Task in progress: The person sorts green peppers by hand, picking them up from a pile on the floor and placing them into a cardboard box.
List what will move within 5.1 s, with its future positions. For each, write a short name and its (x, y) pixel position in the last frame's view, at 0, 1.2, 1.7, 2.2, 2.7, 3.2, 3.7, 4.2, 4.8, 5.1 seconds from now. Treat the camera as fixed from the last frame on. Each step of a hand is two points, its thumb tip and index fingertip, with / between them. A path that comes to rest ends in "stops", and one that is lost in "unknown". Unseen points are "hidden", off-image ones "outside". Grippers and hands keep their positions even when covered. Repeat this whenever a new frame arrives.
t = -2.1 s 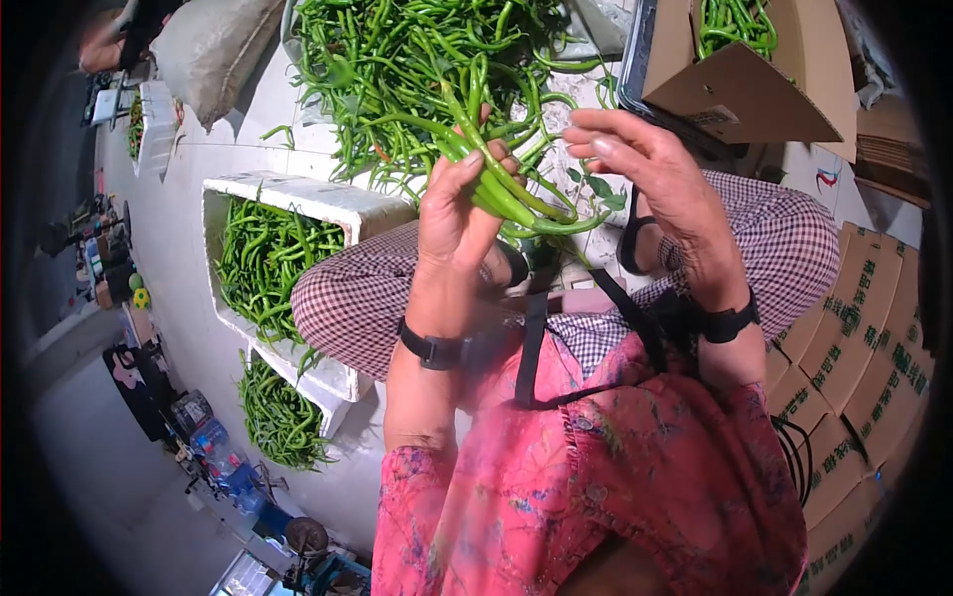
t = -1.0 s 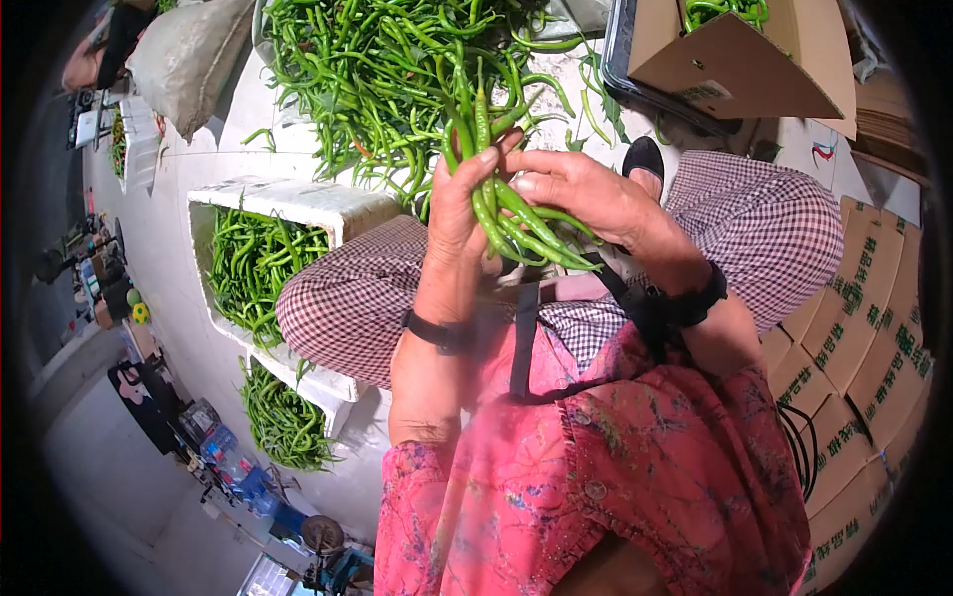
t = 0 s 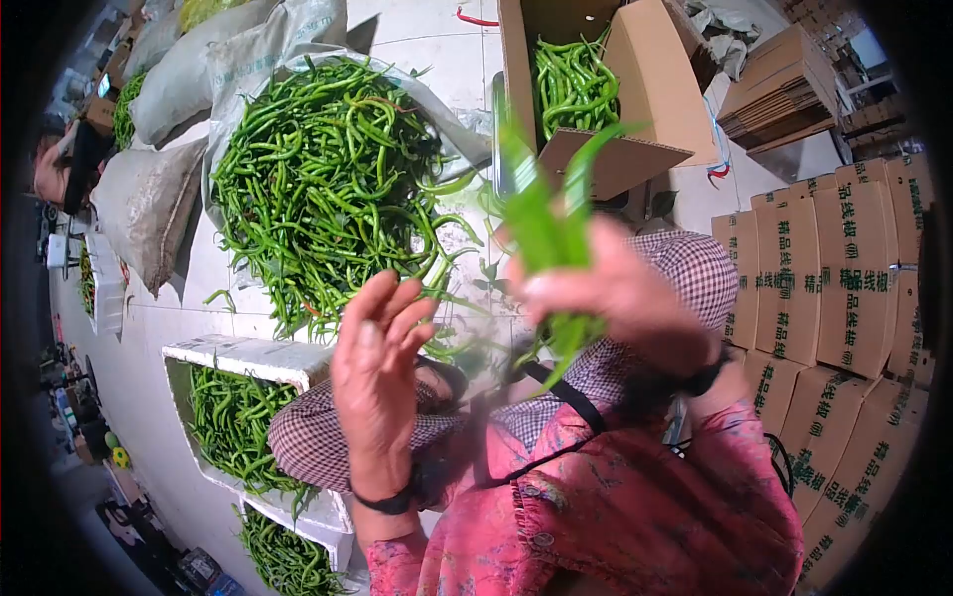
bunch of green peppers: hidden hidden hidden hidden (456, 216) (442, 208) (473, 225) (439, 212) (457, 207) (446, 223)
small handful of green peppers: hidden hidden (354, 297) (368, 321) (414, 297) (412, 261) (379, 308) (387, 301) (336, 295) (324, 267)
left hand: (364, 324)/(382, 276) (391, 326)/(380, 307) (357, 321)/(351, 308) (374, 349)/(369, 352) (393, 325)/(392, 308) (398, 272)/(400, 250) (377, 319)/(372, 319) (389, 311)/(387, 308) (347, 308)/(346, 299) (331, 284)/(331, 277)
right hand: (529, 291)/(509, 248) (460, 307)/(449, 283) (446, 287)/(435, 277) (443, 308)/(440, 303) (464, 225)/(472, 220) (452, 226)/(456, 209) (469, 235)/(470, 234) (429, 227)/(439, 226) (449, 209)/(448, 206) (435, 220)/(437, 216)

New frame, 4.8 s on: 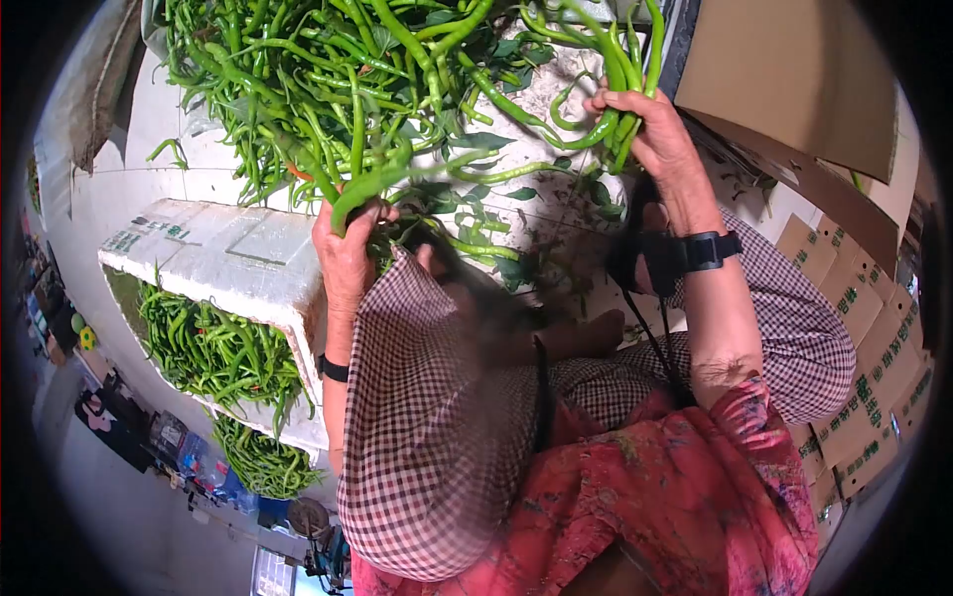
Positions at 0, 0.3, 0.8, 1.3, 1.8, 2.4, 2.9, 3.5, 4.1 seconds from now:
bunch of green peppers: (619, 92) (625, 131) (670, 237) (691, 554) (668, 392) (627, 384) (621, 384) (610, 437) (624, 386)
small handful of green peppers: (357, 182) (355, 158) (155, 277) (630, 547) hidden hidden hidden hidden hidden
left hand: (378, 208)/(375, 190) (372, 200)/(367, 176) (206, 343)/(199, 284) (554, 548)/outside (581, 482)/(584, 435) (603, 421)/(588, 404) outside (610, 474)/(559, 424) (504, 471)/(485, 446)
right hand: (610, 91)/(599, 80) (614, 121)/(605, 106) (656, 245)/(642, 199) (666, 595)/(644, 533) (701, 389)/(651, 356) (645, 388)/(596, 341) (617, 404)/(584, 343) (609, 464)/(570, 399) (625, 425)/(579, 335)

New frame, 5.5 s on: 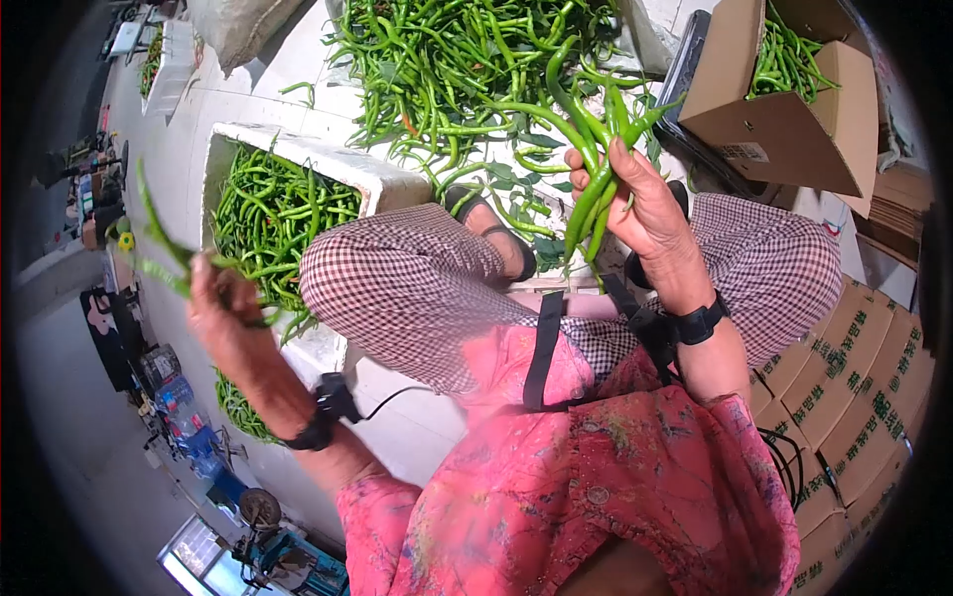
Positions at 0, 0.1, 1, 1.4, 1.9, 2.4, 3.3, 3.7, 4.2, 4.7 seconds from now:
bunch of green peppers: (599, 171) (595, 167) (594, 170) (581, 179) (580, 163) (585, 164) (598, 159) (590, 154) (556, 173) (541, 168)
left hand: (196, 258)/(209, 257) (187, 276)/(190, 276) (444, 190)/(468, 164) (453, 196)/(480, 171) (517, 202)/(519, 182) (563, 198)/(554, 173) (566, 206)/(587, 209) (536, 180)/(542, 176) (538, 171)/(551, 159) (573, 183)/(562, 161)
right hand: (615, 142)/(583, 133) (618, 139)/(578, 135) (624, 137)/(571, 136) (605, 145)/(562, 141) (590, 151)/(561, 139) (574, 165)/(564, 132) (580, 170)/(573, 141) (585, 159)/(567, 138) (580, 160)/(555, 151) (574, 156)/(552, 143)

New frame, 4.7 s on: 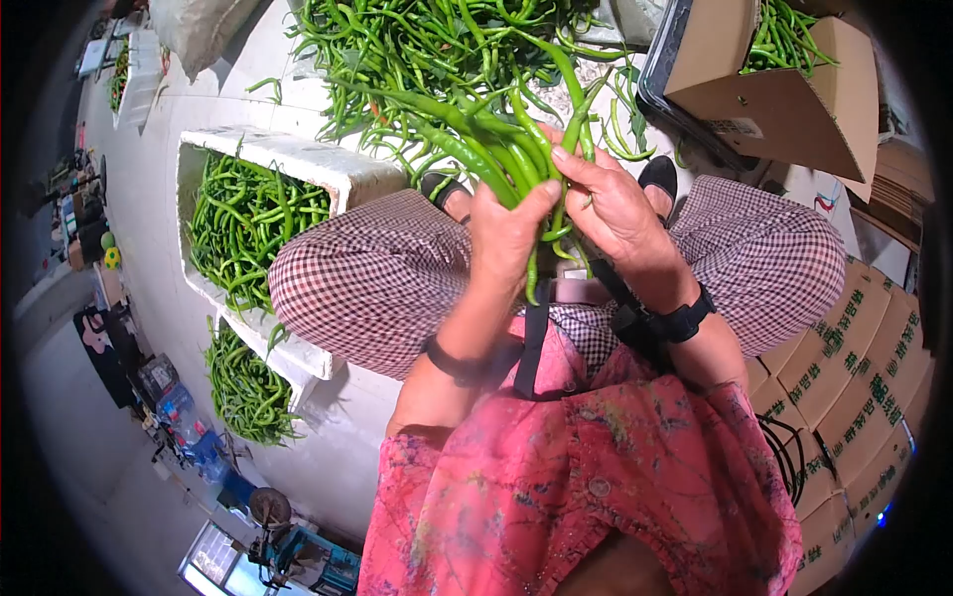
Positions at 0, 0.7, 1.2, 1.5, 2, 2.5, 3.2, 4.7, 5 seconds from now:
bunch of green peppers: (521, 161) (490, 166) (494, 175) (482, 172) (585, 137) (590, 162) (574, 178) (598, 169) (599, 172)
left hand: (559, 179)/(545, 152) (490, 170)/(497, 134) (512, 180)/(499, 130) (487, 174)/(478, 128) (581, 206)/(552, 140) (537, 210)/(530, 158) (567, 195)/(543, 154) (476, 161)/(510, 145) (506, 164)/(538, 148)
right hand: (558, 146)/(533, 131) (574, 228)/(550, 156) (578, 231)/(560, 166) (590, 255)/(560, 172) (560, 151)/(535, 144) (580, 155)/(546, 131) (577, 174)/(533, 132) (587, 162)/(567, 135) (578, 162)/(559, 145)

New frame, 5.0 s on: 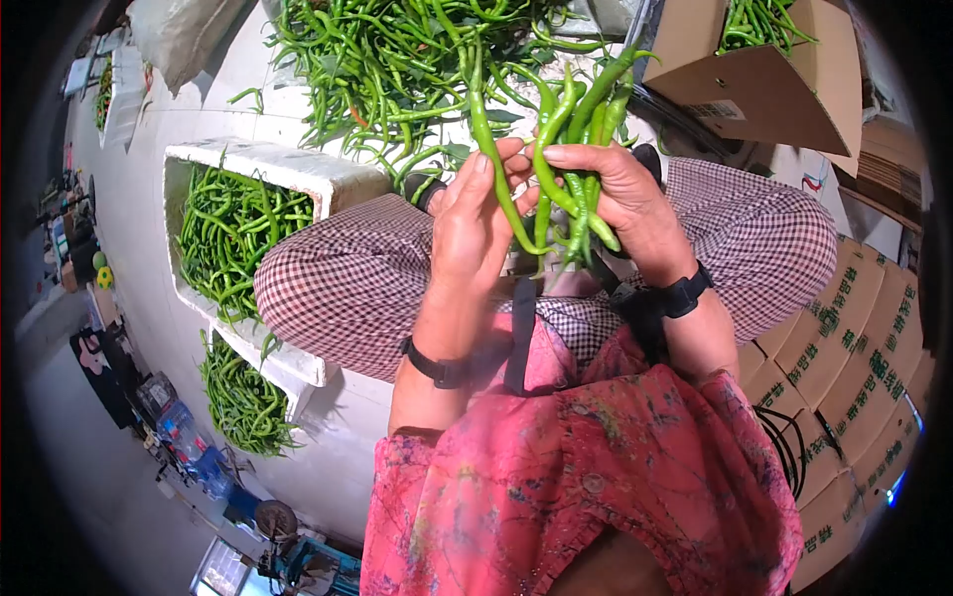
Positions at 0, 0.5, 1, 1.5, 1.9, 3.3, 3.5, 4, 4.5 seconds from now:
bunch of green peppers: (578, 161) (546, 156) (549, 157) (554, 155) (549, 130) hidden (759, 25) stops
left hand: (482, 158)/(514, 140) (546, 176)/(508, 135) (503, 169)/(482, 140) (495, 171)/(489, 139) (553, 191)/(515, 120) (413, 84)/(421, 59) (354, 60)/(361, 42) (319, 99)/(324, 92) (381, 144)/(383, 145)
right hand: (555, 152)/(536, 136) (547, 150)/(521, 141) (554, 139)/(522, 122) (555, 148)/(521, 118) (534, 165)/(514, 136) unknown

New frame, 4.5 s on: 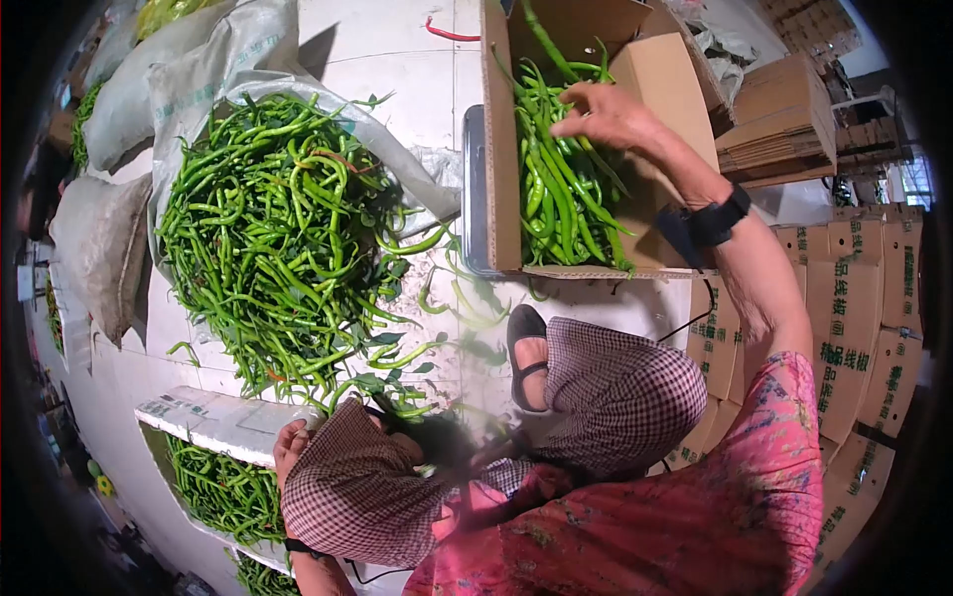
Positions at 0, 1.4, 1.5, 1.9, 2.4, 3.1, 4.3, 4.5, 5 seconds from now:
curved green pepper: hidden hidden hidden hidden hidden (333, 375) (336, 393) (358, 399) hidden
clump of pepper leaves and scraps: hidden hidden hidden (382, 409) (382, 409) (406, 413) (395, 415) stops
left hand: (301, 431)/(304, 425) (388, 340)/(376, 327) (392, 335)/(379, 321) (352, 430)/(336, 421) (356, 428)/(343, 417) (344, 394)/(336, 385) (303, 380)/(310, 369) (336, 384)/(344, 380) (303, 367)/(279, 368)
right hand: (552, 132)/(566, 99) (608, 164)/(619, 146) (588, 200)/(597, 177) (621, 172)/(624, 150) (462, 397)/(467, 382) (434, 402)/(428, 400) (355, 379)/(357, 377) (375, 378)/(374, 361) (366, 365)/(356, 359)

